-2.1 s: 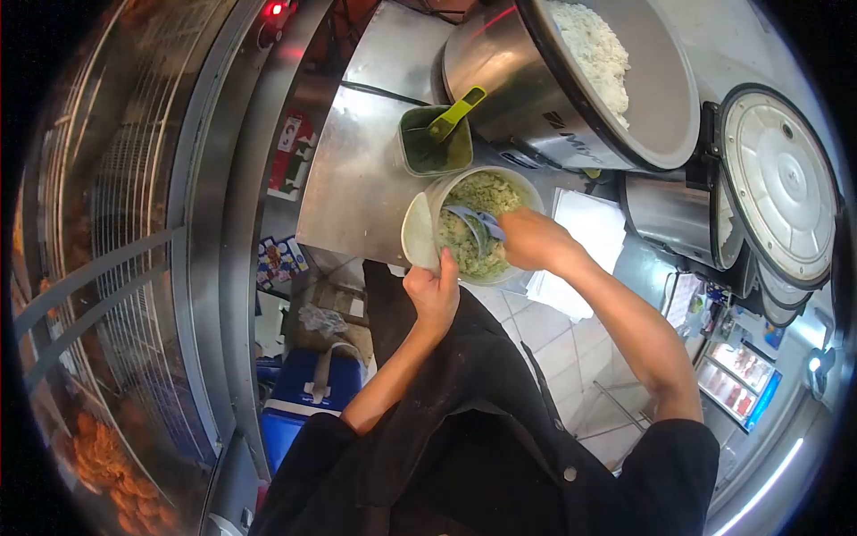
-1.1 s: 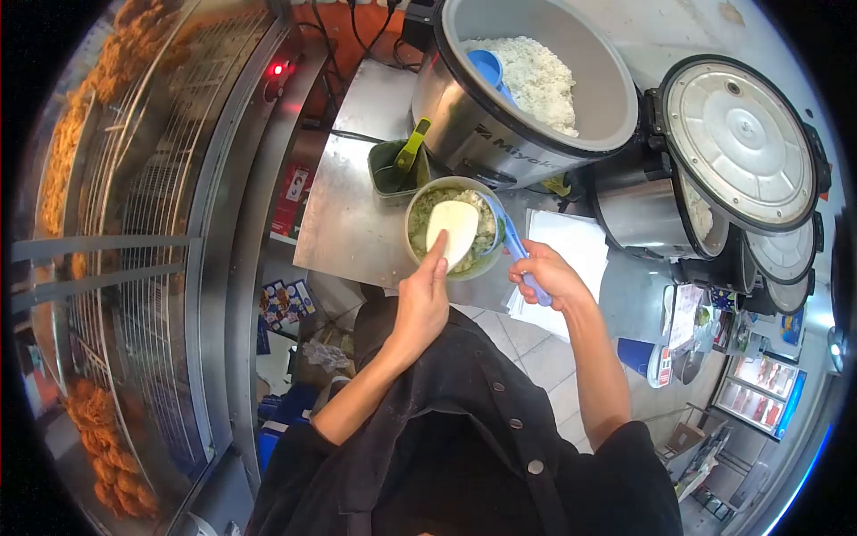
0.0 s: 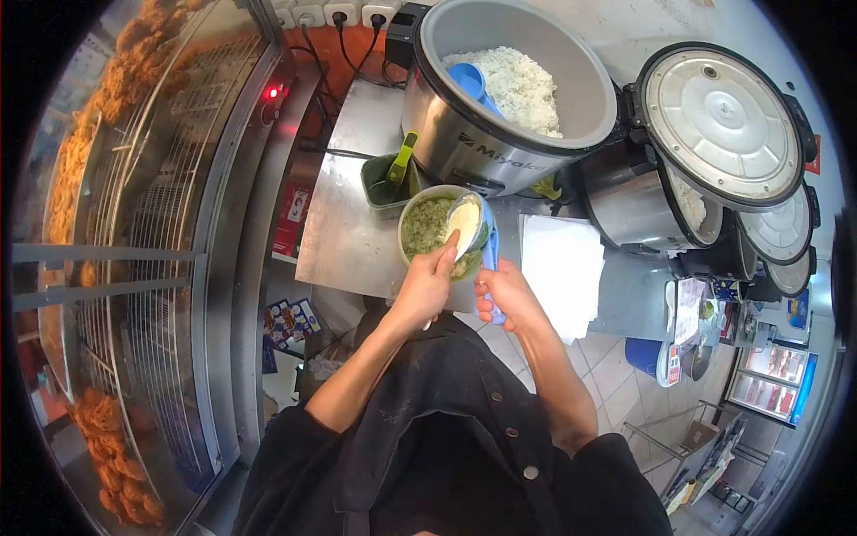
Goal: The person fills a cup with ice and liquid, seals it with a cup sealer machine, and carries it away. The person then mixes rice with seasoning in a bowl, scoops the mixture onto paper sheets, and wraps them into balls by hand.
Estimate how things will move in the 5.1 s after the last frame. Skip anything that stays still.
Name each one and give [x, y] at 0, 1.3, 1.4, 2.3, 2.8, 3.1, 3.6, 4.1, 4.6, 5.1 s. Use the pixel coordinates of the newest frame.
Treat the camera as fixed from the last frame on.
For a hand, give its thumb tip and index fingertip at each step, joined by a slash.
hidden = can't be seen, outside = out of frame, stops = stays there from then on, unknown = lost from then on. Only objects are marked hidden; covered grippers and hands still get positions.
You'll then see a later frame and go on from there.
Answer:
white rice paddle: [461, 230] [438, 253] [432, 244] stops
blue long-handled rice scoop: [489, 248] [500, 238] [509, 242] [498, 249] [470, 238] stops
green seasoned rice ball: hidden [492, 219] [501, 219] [566, 274] stops
left hand: [455, 248]/[460, 234] [429, 268]/[431, 265] [428, 262]/[426, 248] [490, 344]/[495, 330] [542, 322]/[548, 309] [541, 314]/[549, 307] [550, 299]/[553, 295] [528, 305]/[546, 291] [537, 281]/[537, 288] [523, 280]/[518, 301]
right hand: [479, 278]/[480, 272] [497, 278]/[496, 267] [511, 276]/[507, 270] [522, 290]/[534, 263] [588, 321]/[589, 315] [587, 324]/[588, 313] [586, 316]/[587, 300] [581, 312]/[581, 303] [595, 286]/[593, 285] [559, 316]/[569, 292]

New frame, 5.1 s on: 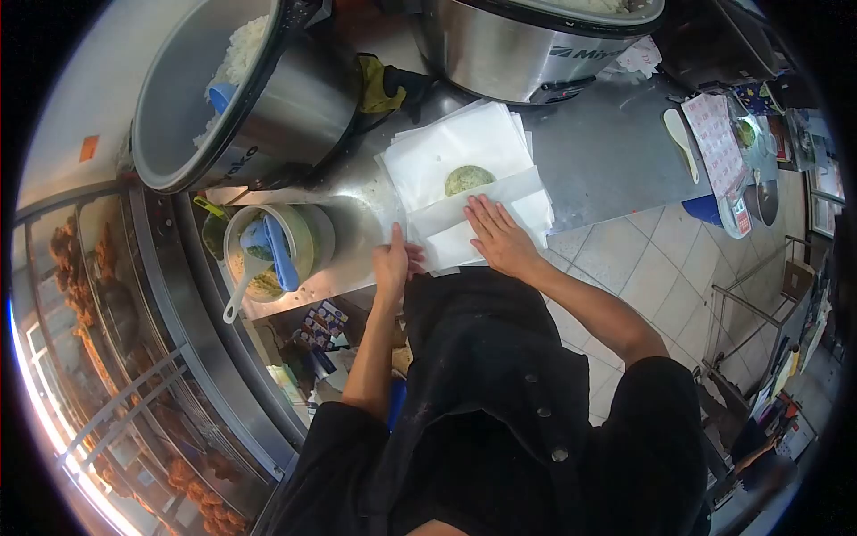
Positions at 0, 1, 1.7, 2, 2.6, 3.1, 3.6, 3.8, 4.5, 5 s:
white wrapping paper sheet: [463, 177] [464, 175] [478, 185] [482, 194] [482, 193] [471, 183] [470, 185] [474, 187] [524, 215] [544, 268]
green seasoned rice ball: [469, 182] [469, 182] [469, 182] [469, 183] [470, 184] [471, 185] [470, 185] [474, 187] [524, 215] [544, 268]
left hand: [402, 225]/[421, 245] [421, 218]/[414, 229] [457, 166]/[452, 160] [473, 198]/[479, 177] [483, 217]/[487, 184] [443, 197]/[435, 172] [443, 199]/[442, 185] [462, 195]/[463, 192] [502, 235]/[520, 208] [547, 239]/[564, 219]

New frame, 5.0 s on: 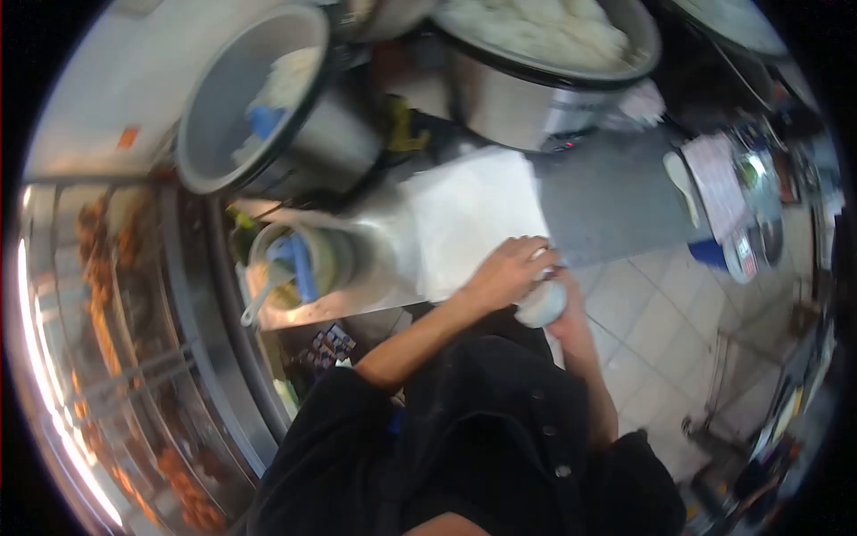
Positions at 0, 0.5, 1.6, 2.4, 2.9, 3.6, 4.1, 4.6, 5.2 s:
white rice paddle: [266, 288] [271, 279] [281, 269] [280, 272] [248, 282] [277, 275] [302, 270] [288, 269] [299, 267]
blue long-handled rice scoop: [295, 264] [295, 264] [284, 246] [303, 265] [305, 245] [313, 256] stops
white wrapping paper sheet: [540, 303] [587, 205] [594, 203] stops
green seasoned rice ball: [540, 303] [586, 205] [594, 203] stops
left hand: [542, 276]/[557, 257] [258, 298]/[241, 303] [275, 300]/[278, 292] [273, 290]/[285, 287] [230, 320]/[241, 310] [262, 322]/[257, 299] [285, 311]/[282, 283] [272, 309]/[270, 286] [282, 313]/[284, 289]
right hand: [555, 264]/[540, 260] [589, 161]/[596, 162] [293, 270]/[283, 240] [300, 273]/[305, 258] [297, 257]/[309, 246] [317, 274]/[313, 278] [297, 285]/[307, 275] [291, 291]/[299, 282] [291, 290]/[298, 277]

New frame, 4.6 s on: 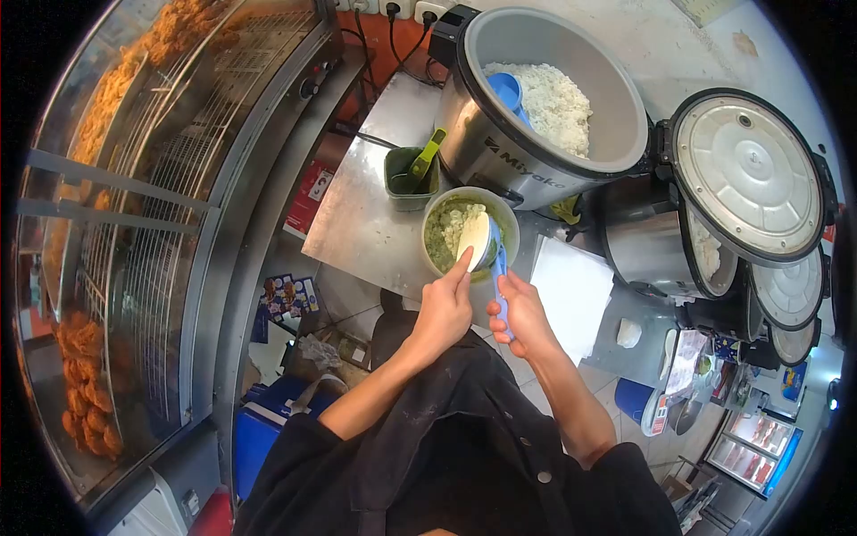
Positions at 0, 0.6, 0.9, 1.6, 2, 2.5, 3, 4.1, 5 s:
white rice paddle: [473, 244] [473, 247] [478, 238] [458, 241] [448, 239] [450, 261] stops
blue long-handled rice scoop: [497, 255] [497, 252] [502, 247] [497, 238] [579, 293] [571, 309] [484, 226] [489, 247] [489, 247]
green seasoned rice ball: hidden hidden hidden [480, 223] [583, 275] [568, 305] stops
left hand: [466, 277]/[470, 251] [459, 284]/[468, 262] [466, 267]/[472, 246] [450, 269]/[453, 249] [458, 256]/[448, 235] [483, 278]/[488, 256] [525, 345]/[541, 332] [535, 330]/[552, 321] [536, 300]/[530, 304]
right hand: [502, 277]/[492, 268] [498, 275]/[492, 263] [501, 269]/[498, 258] [498, 269]/[499, 250] [583, 317]/[578, 306] [563, 330]/[588, 319] [542, 291]/[551, 265] [580, 351]/[583, 338] [565, 346]/[577, 327]

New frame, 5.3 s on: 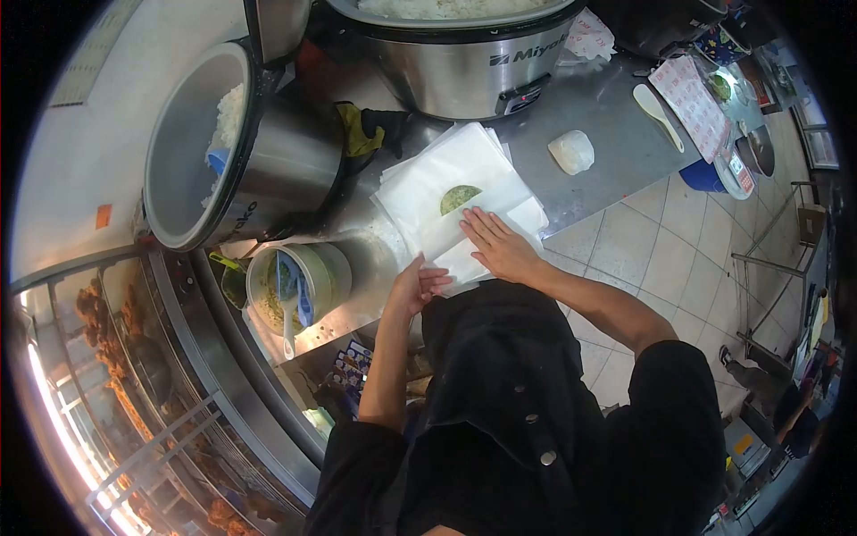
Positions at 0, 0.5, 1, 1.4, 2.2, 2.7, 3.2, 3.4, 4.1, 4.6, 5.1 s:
white wrapping paper sheet: [458, 198] [459, 205] [473, 200] [477, 204] [465, 203] [459, 205] [461, 205] [466, 204] [551, 271] [598, 191] [600, 188]
green seasoned rice ball: [459, 200] [459, 200] [459, 200] hidden hidden [459, 205] [462, 205] [466, 204] [551, 271] [598, 191] [600, 188]
left hand: [421, 254]/[442, 274] [408, 211]/[397, 211] [442, 200]/[436, 189] [461, 222]/[467, 201] [452, 251]/[444, 227] [443, 227]/[434, 219] [447, 220]/[442, 213] [458, 222]/[462, 209] [529, 280]/[539, 268] [395, 230]/[378, 228] [292, 349]/[281, 351]
right hand: [475, 255]/[465, 222] [474, 254]/[465, 220] [473, 252]/[464, 218] [473, 254]/[468, 224] [503, 205]/[486, 197] [484, 191]/[465, 178] [493, 216]/[479, 189] [489, 209]/[480, 192] [545, 227]/[533, 240] [613, 163]/[615, 160] [276, 311]/[286, 291]

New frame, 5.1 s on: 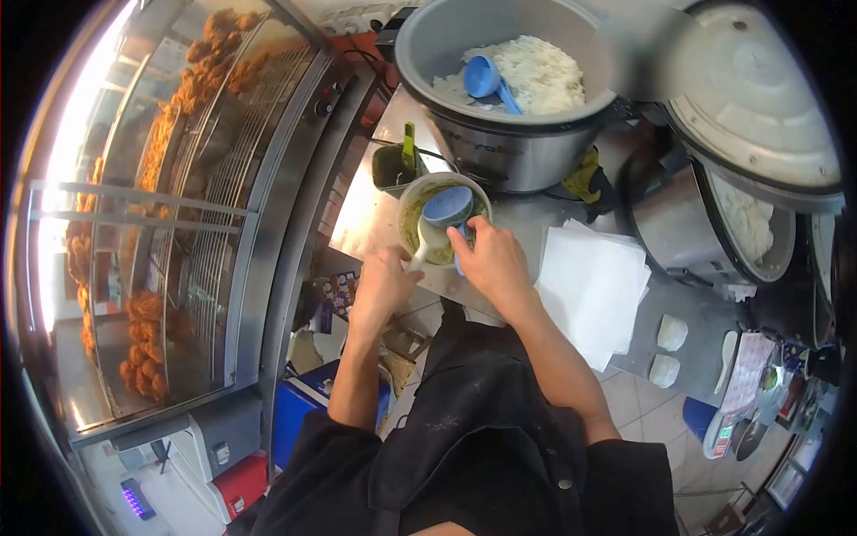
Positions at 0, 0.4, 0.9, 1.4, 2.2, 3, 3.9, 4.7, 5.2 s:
white rice paddle: [428, 241] [367, 228] [388, 187] [409, 208] [406, 214] [411, 202] [440, 207] [461, 212] [462, 200]
blue long-handled rice scoop: [451, 214] [447, 209] [464, 217] [459, 240] [463, 195] [463, 228] [493, 221] [491, 233] [492, 218]
left hand: [417, 273]/[400, 263] [360, 285]/[358, 270] [401, 228]/[407, 216] [415, 252]/[421, 242] [421, 249]/[422, 230] [423, 244]/[428, 228] [401, 235]/[424, 230] [440, 241]/[451, 223] [435, 225]/[447, 205]
right hand: [458, 242]/[475, 236] [445, 242]/[455, 240] [475, 243]/[469, 188] [455, 244]/[466, 212] [451, 208]/[466, 203] [452, 216]/[456, 230] [493, 220]/[485, 236] [476, 234]/[470, 241] [469, 227]/[469, 230]

